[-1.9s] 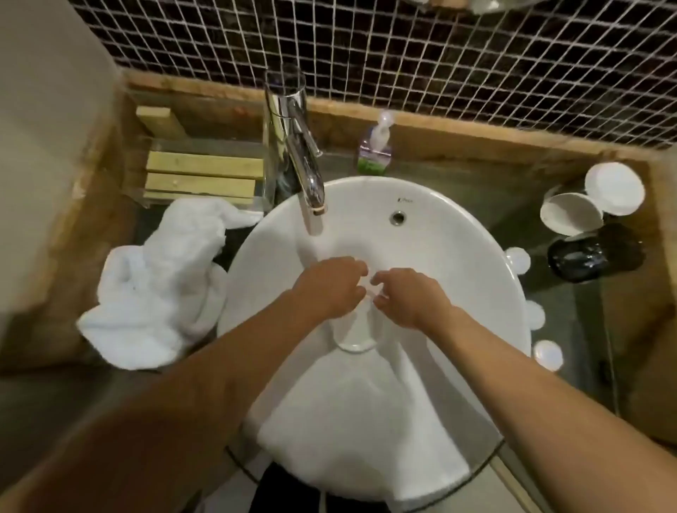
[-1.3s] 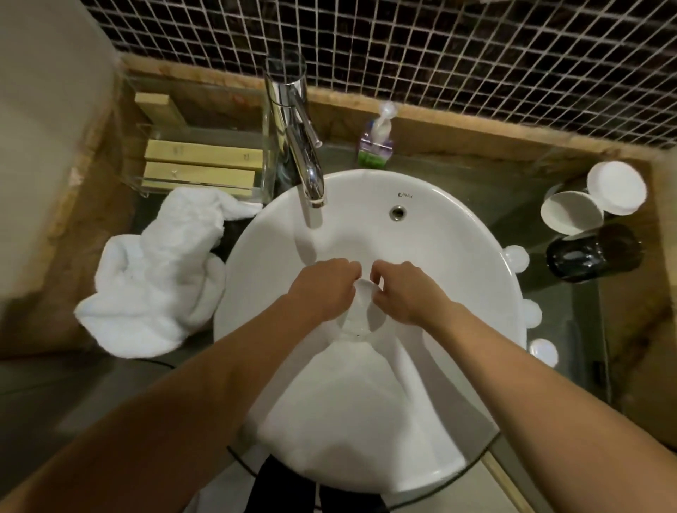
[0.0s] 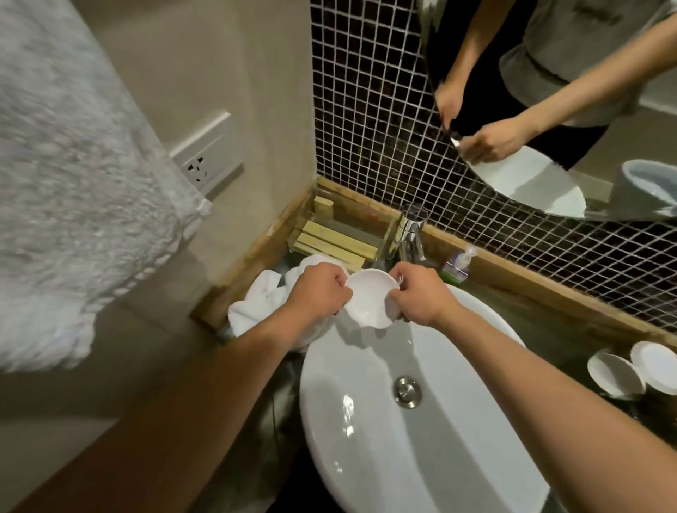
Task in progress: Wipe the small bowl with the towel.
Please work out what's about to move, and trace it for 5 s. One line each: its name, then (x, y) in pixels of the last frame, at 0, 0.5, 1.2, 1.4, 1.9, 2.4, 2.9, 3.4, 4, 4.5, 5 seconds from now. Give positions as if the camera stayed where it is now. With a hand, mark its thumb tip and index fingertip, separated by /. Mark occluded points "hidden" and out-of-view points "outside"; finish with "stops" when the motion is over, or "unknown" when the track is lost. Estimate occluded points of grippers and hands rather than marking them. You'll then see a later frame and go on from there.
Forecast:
small white scalloped bowl: (371, 298) (364, 302) (371, 302) (374, 313) (362, 321) (374, 332) (376, 329) (376, 333) (379, 331) (387, 326) (391, 335)
white hand towel: (270, 299) (283, 299) (300, 306) (301, 308) (295, 311) (301, 315) (303, 316) (301, 317) (301, 315) (302, 318) (308, 319)
left hand: (346, 289)/(346, 297) (324, 299)/(319, 267) (364, 301)/(364, 300) (360, 317)/(373, 306) (347, 293)/(349, 283) (367, 327)/(371, 321) (374, 323)/(377, 322) (373, 314)/(380, 296) (368, 308)/(380, 292) (367, 336)/(380, 332) (386, 321)/(397, 310)
right hand: (395, 290)/(389, 285) (386, 296)/(381, 294) (385, 297)/(383, 304) (394, 309)/(391, 310) (380, 319)/(378, 322) (389, 325)/(382, 327) (390, 322)/(382, 324) (388, 329)/(382, 315) (391, 326)/(382, 311) (401, 330)/(398, 312) (404, 329)/(395, 311)

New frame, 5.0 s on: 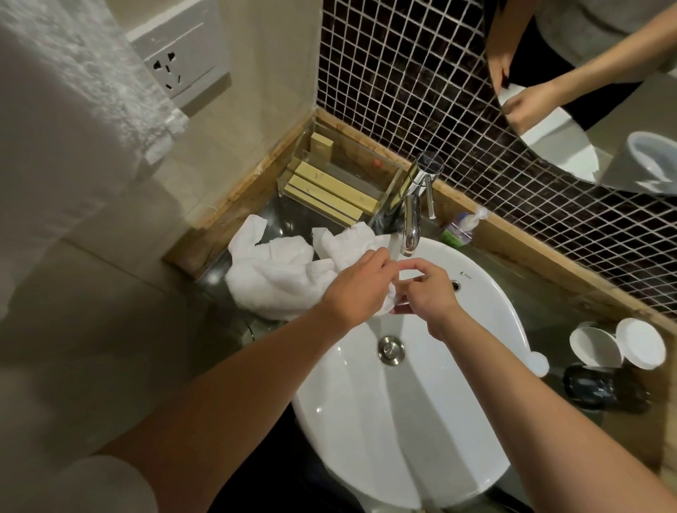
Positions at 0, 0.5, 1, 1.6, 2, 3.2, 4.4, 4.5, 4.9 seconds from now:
small white scalloped bowl: (387, 297) (381, 293) (388, 294) (385, 290) (392, 292) (353, 255) (346, 246) (356, 243) (440, 252)
white hand towel: (296, 272) (291, 265) (296, 268) (289, 266) (294, 271) (267, 249) (261, 244) stops
left hand: (383, 283)/(397, 272) (372, 269)/(391, 256) (383, 280)/(400, 266) (372, 270)/(389, 251) (388, 285)/(399, 263) (303, 285)/(313, 258) (317, 222)/(323, 214) (331, 218)/(338, 209) (419, 217)/(426, 214)
right hand: (401, 292)/(392, 273) (403, 293)/(394, 272) (408, 288)/(394, 267) (407, 290)/(397, 270) (405, 293)/(390, 269) (380, 264)/(376, 241) (378, 248)/(367, 229) (389, 247)/(377, 226) (454, 276)/(465, 259)

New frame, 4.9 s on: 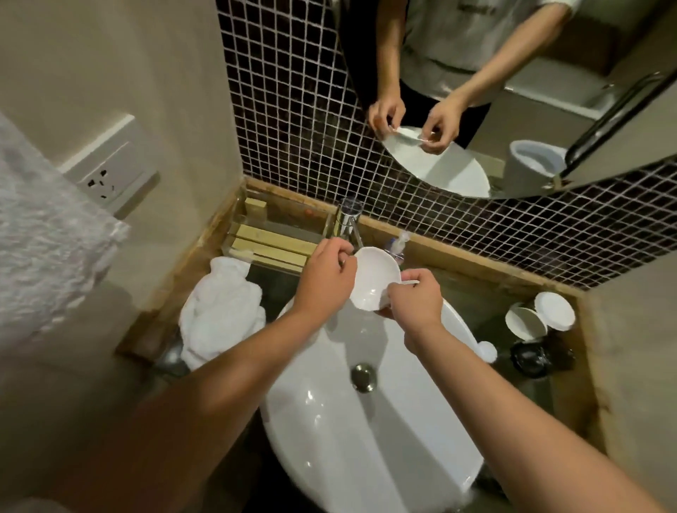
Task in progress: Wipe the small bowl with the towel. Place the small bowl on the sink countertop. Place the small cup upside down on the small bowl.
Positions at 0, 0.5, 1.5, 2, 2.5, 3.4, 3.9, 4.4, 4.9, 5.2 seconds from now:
small white scalloped bowl: (373, 278) (437, 317) (479, 293) (472, 300) (470, 301) (469, 295) stops
small white cup: (487, 352) (487, 352) (487, 352) (487, 352) (487, 352) (487, 352) (487, 352) (490, 348) (493, 345) (481, 322)
small white cup: hidden hidden (493, 397) (493, 397) (493, 397) (493, 397) (493, 397) (494, 395) (486, 393) (489, 372)
left hand: (349, 254)/(355, 249) (435, 291)/(449, 286) (473, 277)/(470, 271) (460, 290)/(453, 289) (460, 289)/(451, 287) (458, 291)/(449, 282) (489, 331)/(484, 324) (494, 361)/(500, 349) (492, 348)/(498, 334) (483, 330)/(487, 315)
right hand: (392, 295)/(397, 278) (472, 321)/(469, 302) (494, 308)/(500, 296) (487, 312)/(489, 304) (482, 312)/(486, 305) (481, 304)/(485, 302) (499, 356)/(499, 342) (503, 403)/(505, 385) (486, 402)/(493, 380) (490, 382)/(495, 360)

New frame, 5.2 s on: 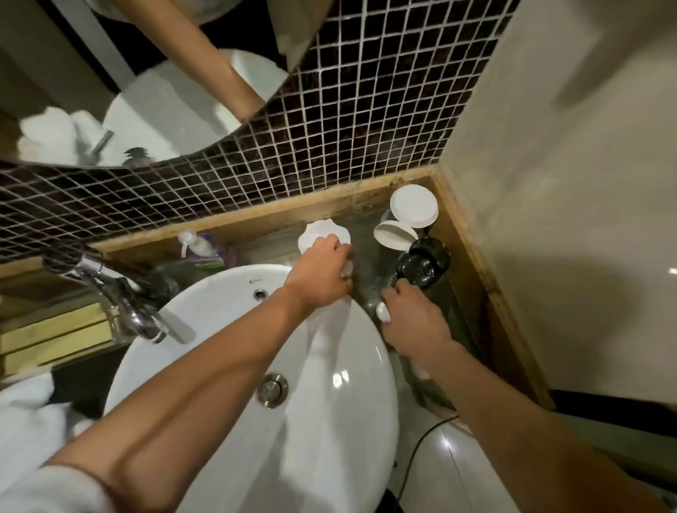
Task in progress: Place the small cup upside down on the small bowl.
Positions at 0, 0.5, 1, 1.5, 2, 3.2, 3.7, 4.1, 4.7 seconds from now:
small white cup: (346, 269) (316, 246) stops
small white cup: (383, 312) (346, 251) (327, 243) (328, 242) (334, 246) (334, 246) (334, 246) (334, 246) hidden
small white cup: (420, 371) (420, 371) (420, 371) (420, 371) (420, 371) (417, 365) (413, 361) (398, 324) (334, 243)
left hand: (350, 278)/(350, 256) (317, 253)/(318, 228) (314, 252)/(318, 234) (318, 249)/(319, 234) (330, 257)/(326, 237) (414, 374)/(412, 351) (399, 365)/(397, 339) (378, 332)/(372, 308) (320, 259)/(311, 246)
right hand: (386, 324)/(384, 296) (345, 258)/(344, 237) (325, 248)/(325, 239) (330, 244)/(328, 233) (339, 254)/(341, 236) (421, 386)/(428, 355) (416, 375)/(418, 349) (398, 337)/(399, 311) (335, 251)/(332, 231)

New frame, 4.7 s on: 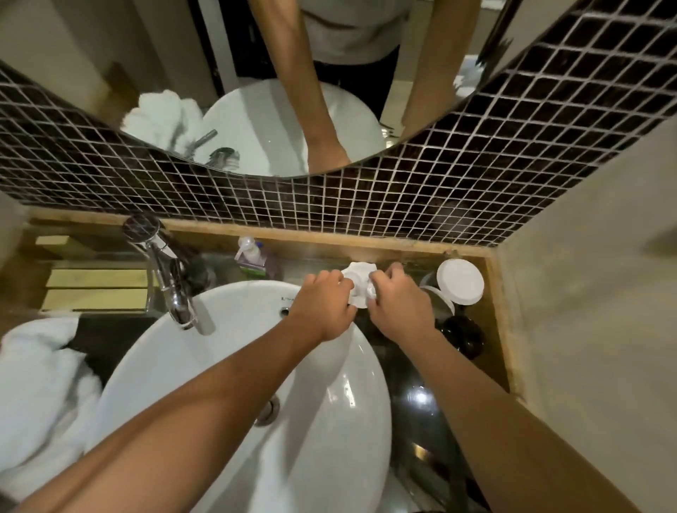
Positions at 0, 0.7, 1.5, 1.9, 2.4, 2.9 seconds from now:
small white cup: (371, 289) (366, 282) (368, 280) (369, 281) (370, 279) (365, 276)
left hand: (355, 301)/(350, 285) (358, 290)/(356, 275) (352, 287)/(358, 263) (366, 284)/(365, 263) (370, 289)/(365, 265) (364, 285)/(357, 259)
right hand: (371, 298)/(375, 278) (371, 293)/(369, 268) (374, 294)/(378, 258) stops

